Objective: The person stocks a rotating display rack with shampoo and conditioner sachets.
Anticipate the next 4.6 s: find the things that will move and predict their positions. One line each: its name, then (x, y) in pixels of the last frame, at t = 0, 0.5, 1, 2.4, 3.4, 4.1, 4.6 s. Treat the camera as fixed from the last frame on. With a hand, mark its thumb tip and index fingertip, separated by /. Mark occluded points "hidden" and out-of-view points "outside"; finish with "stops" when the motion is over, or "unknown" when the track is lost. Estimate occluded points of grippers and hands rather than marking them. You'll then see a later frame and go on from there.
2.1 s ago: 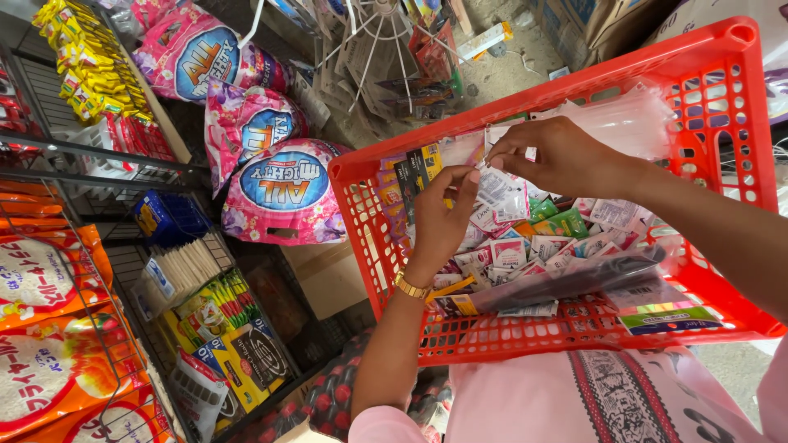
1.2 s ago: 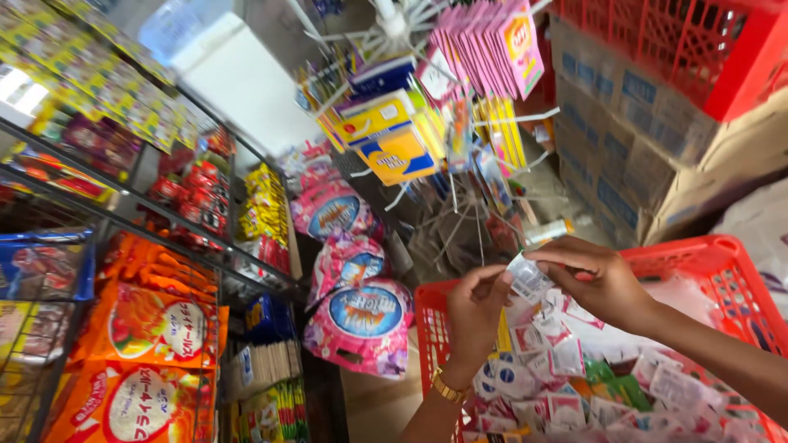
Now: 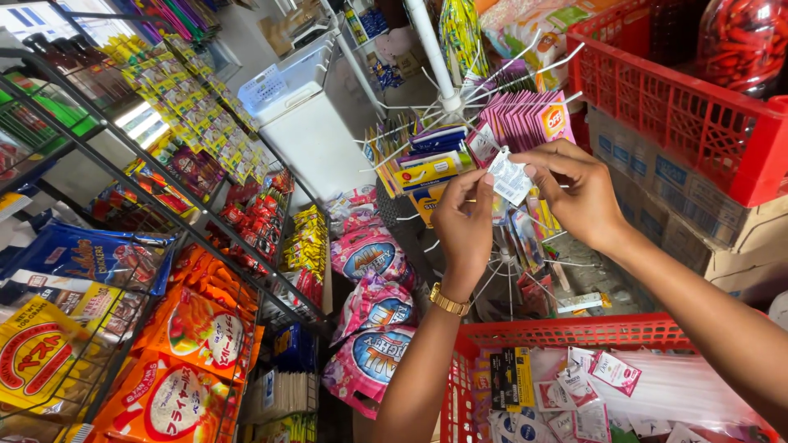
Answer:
white sachet with barcode: (508, 178) (511, 189) (425, 235) (534, 212) (487, 188) (489, 192) (487, 186)
white rotating wire display rack: (473, 166) (473, 166) (481, 162) (476, 163) (483, 161) (514, 303) (514, 303)
left hand: (489, 179)/(488, 173) (507, 163)/(502, 148) (364, 172)/(414, 174) (437, 177)/(442, 163) (462, 150)/(482, 140) (474, 176)/(472, 166) (472, 165)/(467, 161)
right hand: (532, 171)/(515, 157) (517, 178)/(501, 160) (458, 232)/(423, 222) (567, 213)/(535, 205) (509, 186)/(488, 182) (510, 191)/(487, 182) (506, 184)/(485, 172)

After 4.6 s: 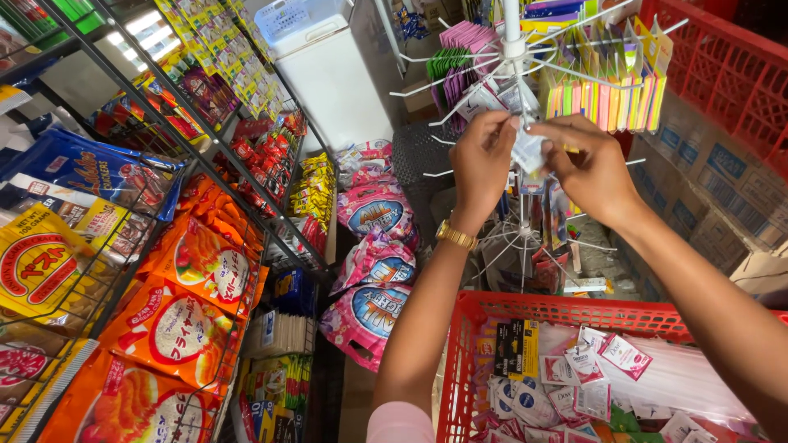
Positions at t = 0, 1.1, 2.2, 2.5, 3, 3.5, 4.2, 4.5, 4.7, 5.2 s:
white sachet with barcode: (528, 148) hidden hidden hidden hidden hidden hidden (516, 135) stops
white and pink sachet: hidden hidden (571, 432) (575, 418) (563, 395) (572, 393) (566, 383) (568, 376) (572, 361) (620, 181)
left hand: (514, 122)/(509, 117) (571, 423)/(571, 416) (569, 421)/(565, 421) (565, 410)/(563, 410) (555, 381)/(554, 381) (563, 387)/(563, 375) (555, 370)/(553, 369) (556, 368)/(552, 368) (561, 356)/(556, 355) (604, 175)/(606, 155)
right hand: (551, 149)/(530, 132) outside (580, 435)/(577, 426) (589, 421)/(585, 411) (574, 422)/(572, 401) (585, 393)/(572, 380) (582, 389)/(566, 370) (581, 381)/(566, 363) (588, 365)/(571, 351) (640, 187)/(624, 167)

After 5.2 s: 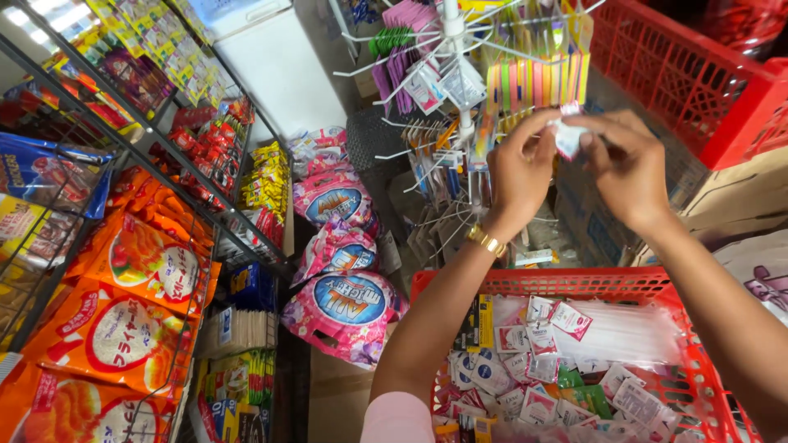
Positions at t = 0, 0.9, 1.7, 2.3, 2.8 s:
white and pink sachet: (568, 134) (517, 67) hidden hidden hidden
left hand: (554, 130)/(555, 111) (508, 88)/(503, 50) (514, 232)/(526, 222) (514, 367)/(518, 363) (521, 427)/(512, 421)
right hand: (586, 139)/(571, 120) (532, 79)/(512, 49) (522, 214)/(510, 208) (567, 378)/(574, 385) (577, 402)/(591, 409)

